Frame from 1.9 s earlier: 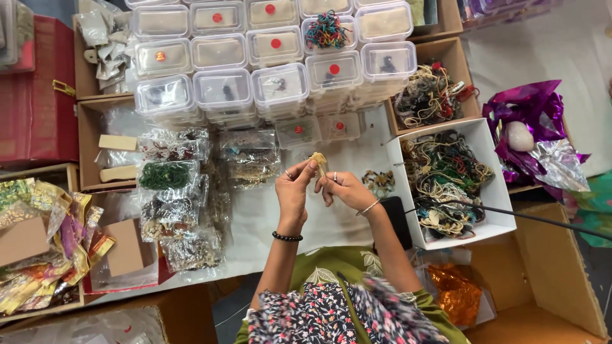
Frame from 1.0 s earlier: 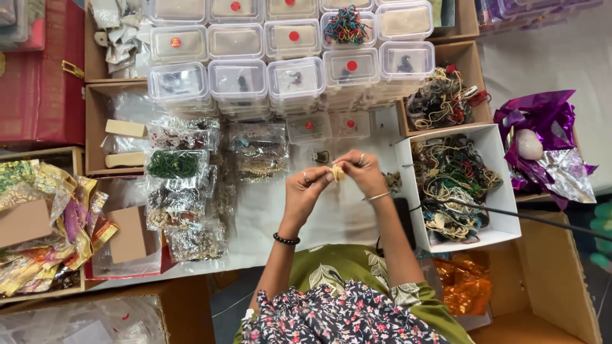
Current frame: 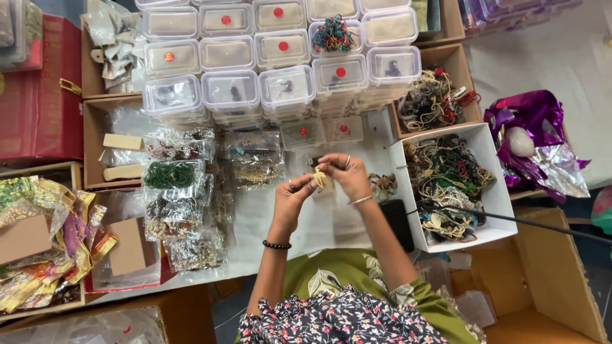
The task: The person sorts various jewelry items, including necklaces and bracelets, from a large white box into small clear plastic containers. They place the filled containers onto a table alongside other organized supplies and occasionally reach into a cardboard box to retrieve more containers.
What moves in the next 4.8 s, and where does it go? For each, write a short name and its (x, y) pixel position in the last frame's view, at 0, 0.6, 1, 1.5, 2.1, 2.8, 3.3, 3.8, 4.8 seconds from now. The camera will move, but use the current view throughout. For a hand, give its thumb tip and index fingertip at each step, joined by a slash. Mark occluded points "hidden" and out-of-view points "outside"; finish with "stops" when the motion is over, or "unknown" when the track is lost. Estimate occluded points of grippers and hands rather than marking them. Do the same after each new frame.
gold beaded necklace: (320, 178) (326, 162) (317, 177) hidden hidden hidden hidden hidden hidden
small clear plastic container with red sticker: (316, 167) (316, 167) (316, 171) (314, 171) (315, 170) (323, 180) (350, 135) (339, 122) (339, 122)
left hand: (317, 185)/(321, 179) (318, 168)/(316, 163) (301, 193)/(300, 173) (305, 210)/(307, 179) (305, 211)/(308, 182) (300, 212)/(298, 189) (296, 210)/(293, 191) (292, 210)/(290, 193) (295, 206)/(293, 189)
right hand: (323, 166)/(321, 161) (334, 166)/(331, 161) (325, 184)/(325, 181) (337, 189)/(330, 174) (327, 185)/(333, 160) (330, 192)/(336, 188) (350, 152)/(352, 149) (375, 135)/(346, 134) (453, 190)/(476, 169)

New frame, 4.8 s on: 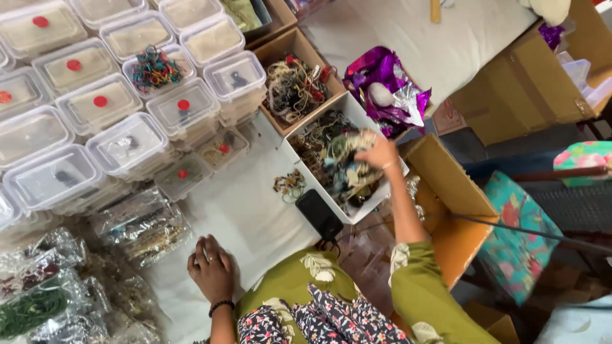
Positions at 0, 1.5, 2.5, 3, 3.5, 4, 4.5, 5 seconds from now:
tangled bunch of multicolored necklaces: (350, 162) (338, 161) stops
black multi-strand beaded necklace: hidden (371, 133) (218, 219) (214, 209) (234, 213) (233, 186) (254, 234) (314, 147)
left hand: (220, 251)/(208, 236) (218, 253)/(206, 238) (155, 220)/(191, 174) (207, 226)/(200, 213) (242, 212)/(222, 183) (183, 213)/(182, 210) (161, 221)/(175, 199) (156, 224)/(171, 196)
right hand: (355, 160)/(364, 132) (393, 133)/(397, 128) (237, 209)/(238, 194) (230, 190)/(241, 190) (234, 193)/(240, 198) (284, 127)/(265, 138) (276, 244)/(274, 241) (301, 186)/(299, 185)

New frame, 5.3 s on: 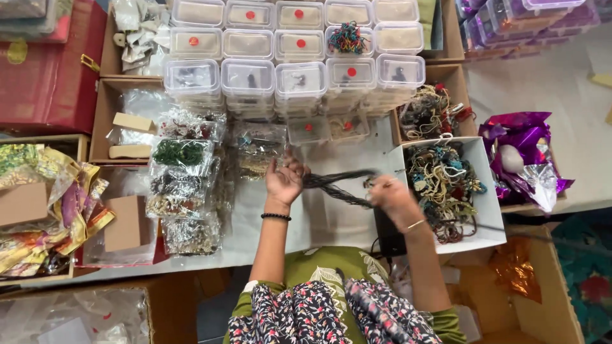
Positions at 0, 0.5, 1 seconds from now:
black multi-strand beaded necklace: (333, 185) (325, 194) (371, 179)
left hand: (274, 156)/(288, 154) (277, 158)/(290, 159) (363, 187)/(369, 154)
right hand: (376, 194)/(379, 193) (350, 230)/(348, 225) (377, 192)/(372, 190)

